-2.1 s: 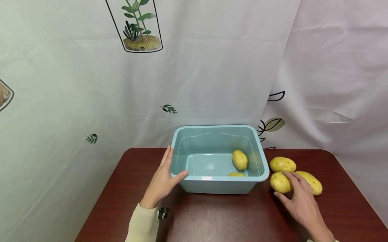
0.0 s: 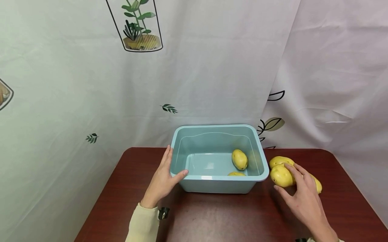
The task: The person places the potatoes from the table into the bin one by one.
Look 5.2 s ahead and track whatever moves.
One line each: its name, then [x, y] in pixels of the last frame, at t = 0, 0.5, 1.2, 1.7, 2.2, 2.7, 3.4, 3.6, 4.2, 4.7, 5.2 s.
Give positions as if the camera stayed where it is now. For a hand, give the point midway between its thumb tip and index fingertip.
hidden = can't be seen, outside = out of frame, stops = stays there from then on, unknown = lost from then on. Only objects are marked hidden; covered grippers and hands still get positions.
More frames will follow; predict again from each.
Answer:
yellow potato: [283, 175] [284, 173] [286, 171] [286, 170] [284, 168] [282, 167] [278, 164] [278, 164] [274, 162] [269, 161] [264, 160]
right hand: [281, 178] [283, 177] [285, 175] [285, 174] [283, 173] [281, 170] [275, 169] [274, 169] [271, 168] [266, 167] [261, 166]

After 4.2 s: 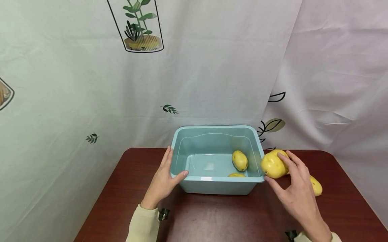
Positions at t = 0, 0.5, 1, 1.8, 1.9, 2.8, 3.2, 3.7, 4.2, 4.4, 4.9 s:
yellow potato: [275, 163] [270, 163] [265, 162] [259, 161] [258, 160] [250, 158] [248, 157] [245, 156] [244, 158] [228, 168] [228, 168]
right hand: [271, 169] [266, 168] [262, 167] [255, 165] [254, 164] [246, 163] [244, 162] [241, 161] [241, 161] [242, 161] [245, 162]

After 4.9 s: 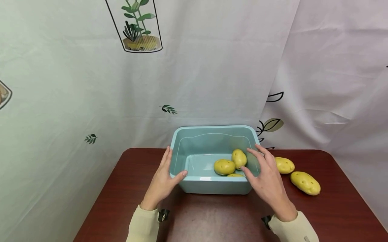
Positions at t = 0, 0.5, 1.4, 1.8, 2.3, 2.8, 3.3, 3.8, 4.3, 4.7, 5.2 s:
right hand: [244, 161] [248, 161] [255, 161] [260, 163] [265, 165] [268, 166] [273, 166] [275, 168] [277, 170] [280, 171] [282, 173]

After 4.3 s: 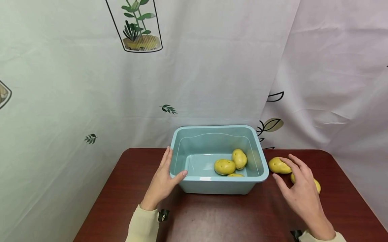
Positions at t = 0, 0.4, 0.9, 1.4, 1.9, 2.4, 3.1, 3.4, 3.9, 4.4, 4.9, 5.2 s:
right hand: [277, 170] [280, 171] [283, 173] [286, 174] [288, 175] [291, 176] [294, 176] [295, 177] [297, 177] [300, 177] stops

